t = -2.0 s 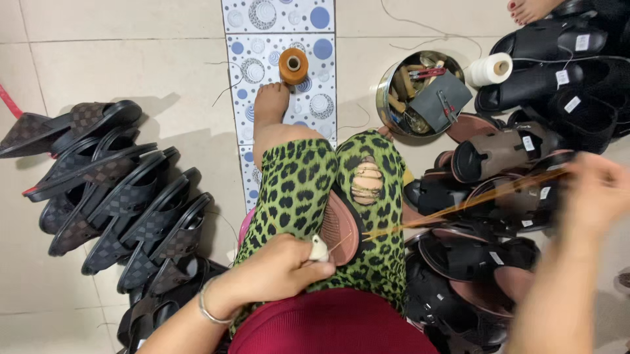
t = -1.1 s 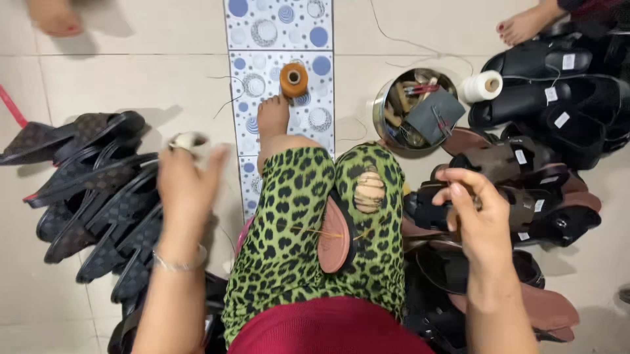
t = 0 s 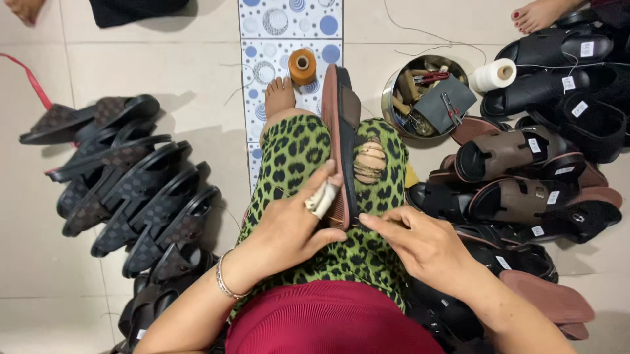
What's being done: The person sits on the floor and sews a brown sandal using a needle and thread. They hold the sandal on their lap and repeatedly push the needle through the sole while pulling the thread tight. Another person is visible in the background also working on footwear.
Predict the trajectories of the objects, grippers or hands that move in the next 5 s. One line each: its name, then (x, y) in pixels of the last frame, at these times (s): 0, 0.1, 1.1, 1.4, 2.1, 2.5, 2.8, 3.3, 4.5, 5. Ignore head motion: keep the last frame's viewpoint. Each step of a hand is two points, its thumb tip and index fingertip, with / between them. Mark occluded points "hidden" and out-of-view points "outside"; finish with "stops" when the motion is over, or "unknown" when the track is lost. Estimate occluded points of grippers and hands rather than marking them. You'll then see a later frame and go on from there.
sewing awl needle: (386, 220) (384, 221) (460, 236) (421, 240) (398, 233) (405, 222) hidden hidden (360, 225) (371, 223)
orange sewing thread: (340, 220) (340, 220) (368, 217) (346, 219) (366, 224) (387, 221) (374, 221) (358, 229) hidden (346, 220)
left hand: (346, 236)/(339, 173) (349, 233)/(343, 175) (314, 215)/(309, 210) (200, 153)/(194, 149) (343, 227)/(335, 207) (371, 227)/(351, 179) (324, 234)/(328, 204) (267, 106)/(284, 118) (358, 235)/(347, 186) (334, 233)/(339, 240)
right hand: (391, 234)/(365, 218) (390, 233)/(363, 217) (467, 245)/(449, 213) (466, 273)/(462, 290) (417, 237)/(408, 248) (414, 237)/(409, 233) (433, 202)/(428, 210) (375, 233)/(378, 248) (376, 233)/(369, 224) (372, 229)/(372, 218)

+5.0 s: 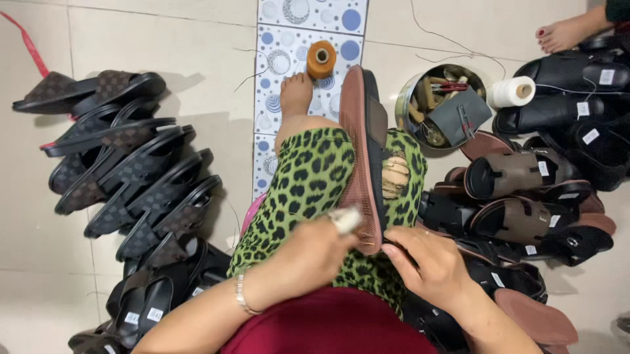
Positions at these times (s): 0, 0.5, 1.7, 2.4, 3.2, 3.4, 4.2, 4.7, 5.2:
sewing awl needle: (387, 241) (404, 251) (418, 281) (393, 251) (397, 251) (398, 251) (374, 244) (420, 256) hidden
orange sewing thread: (362, 236) (385, 242) hidden (348, 248) (348, 248) (348, 248) (351, 244) (375, 247) (358, 247)
left hand: (346, 246)/(350, 252) (383, 251)/(363, 187) (245, 84)/(275, 89) (354, 268)/(356, 208) (352, 265)/(351, 200) (350, 263)/(350, 199) (344, 242)/(352, 238) (380, 292)/(375, 292) (399, 329)/(376, 321)
right hand: (388, 247)/(389, 235) (430, 259)/(416, 272) (406, 277)/(386, 297) (392, 263)/(370, 245) (415, 264)/(400, 247) (401, 260)/(378, 248) (374, 254)/(375, 235) (403, 258)/(393, 263) (364, 275)/(351, 258)

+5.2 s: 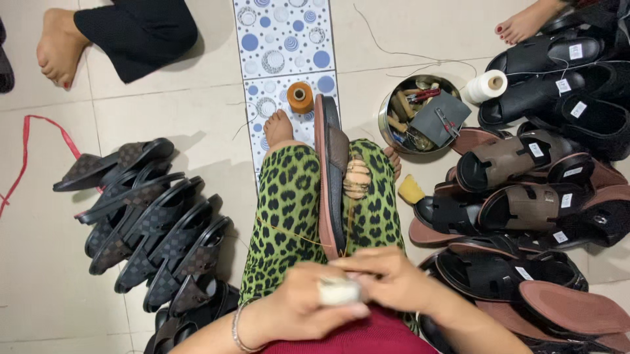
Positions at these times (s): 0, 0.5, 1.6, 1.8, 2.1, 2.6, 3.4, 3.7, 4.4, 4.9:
sewing awl needle: hidden hidden (375, 241) (359, 242) (358, 238) (436, 256) (417, 223) (485, 184) hidden hidden
orange sewing thread: (330, 247) (344, 253) (328, 244) (334, 244) (346, 245) (364, 246) (344, 238) (374, 227) (349, 210) (331, 234)
left hand: (367, 312)/(350, 310) (305, 261)/(325, 269) (340, 264)/(327, 201) (345, 258)/(327, 203) (298, 270)/(313, 262) (292, 231)/(299, 219) (283, 251)/(304, 259) (299, 245)/(311, 208) (211, 124)/(234, 123) (277, 208)/(268, 184)
right hand: (350, 276)/(334, 262) (479, 199)/(473, 188) (380, 250)/(350, 239) (365, 248)/(353, 246) (357, 246)/(359, 233) (436, 265)/(419, 231) (388, 223)/(381, 216) (456, 187)/(468, 181) (363, 234)/(359, 269) (388, 238)/(368, 218)

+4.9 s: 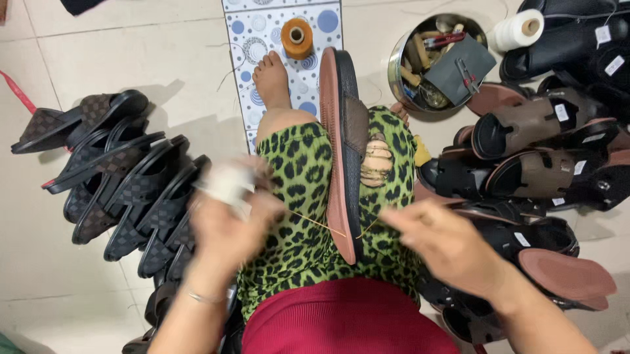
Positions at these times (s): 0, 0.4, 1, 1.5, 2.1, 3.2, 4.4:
sewing awl needle: hidden (380, 232) (367, 232) (419, 236) (449, 221) hidden (373, 223)
orange sewing thread: (340, 232) (348, 233) (360, 234) (370, 235) (368, 236) (334, 220) (373, 174)
left hand: (277, 199)/(266, 173) (356, 251)/(336, 192) (312, 297)/(315, 290) (347, 234)/(350, 220) (259, 223)/(243, 191) (151, 91)/(180, 97) (306, 278)/(323, 261)
right hand: (406, 239)/(383, 215) (390, 238)/(358, 231) (370, 239)/(368, 225) (426, 252)/(389, 233) (421, 225)/(432, 209) (404, 238)/(388, 270) (373, 233)/(373, 217)

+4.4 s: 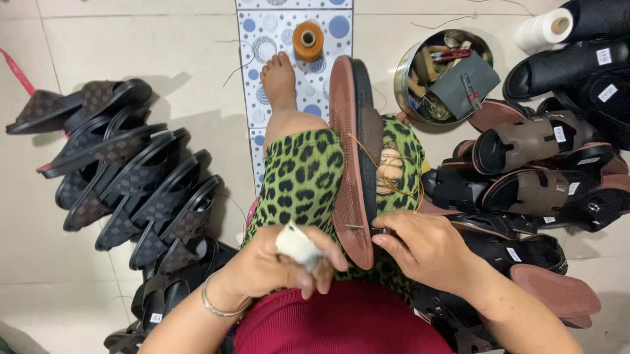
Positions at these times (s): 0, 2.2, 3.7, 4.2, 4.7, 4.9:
sewing awl needle: (378, 230) (618, 224) (392, 226) (373, 230) (415, 244) (433, 247)
orange sewing thread: (384, 182) (436, 232) (343, 235) (347, 235) (380, 234) (380, 230)
left hand: (313, 282)/(331, 266) (188, 179)/(195, 179) (361, 255)/(348, 192) (327, 243)/(327, 242) (374, 270)/(335, 234) (385, 264)/(342, 195)
right hand: (378, 240)/(378, 224) outside (398, 236)/(367, 224) (375, 237)/(374, 220) (436, 245)/(418, 241) (409, 252)/(410, 259)

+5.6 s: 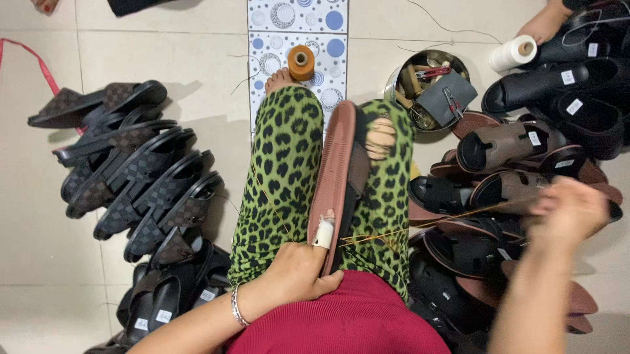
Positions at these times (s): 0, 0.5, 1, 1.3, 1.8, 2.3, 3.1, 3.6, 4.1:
sewing awl needle: (551, 202) (369, 255) (464, 185) (370, 238) (345, 235) (411, 241) (391, 269) (585, 200) (400, 233)
orange sewing thread: (413, 227) (347, 241) (344, 235) (329, 228) (329, 228) (364, 234) (352, 236) (398, 235) (361, 200)
left hand: (343, 274)/(326, 218) (316, 165)/(317, 154) (204, 134)/(193, 137) (333, 249)/(332, 185) (329, 251)/(315, 214) (321, 228)/(321, 218) (318, 234)/(319, 217) (286, 265)/(262, 271) (262, 65)/(289, 64)
right hand: (557, 185)/(563, 186) (369, 261)/(366, 260) (451, 187)/(457, 172) (372, 249)/(353, 229) (345, 235)/(348, 233) (418, 252)/(393, 231) (372, 263)/(372, 272) (575, 197)/(574, 197) (381, 227)/(375, 249)

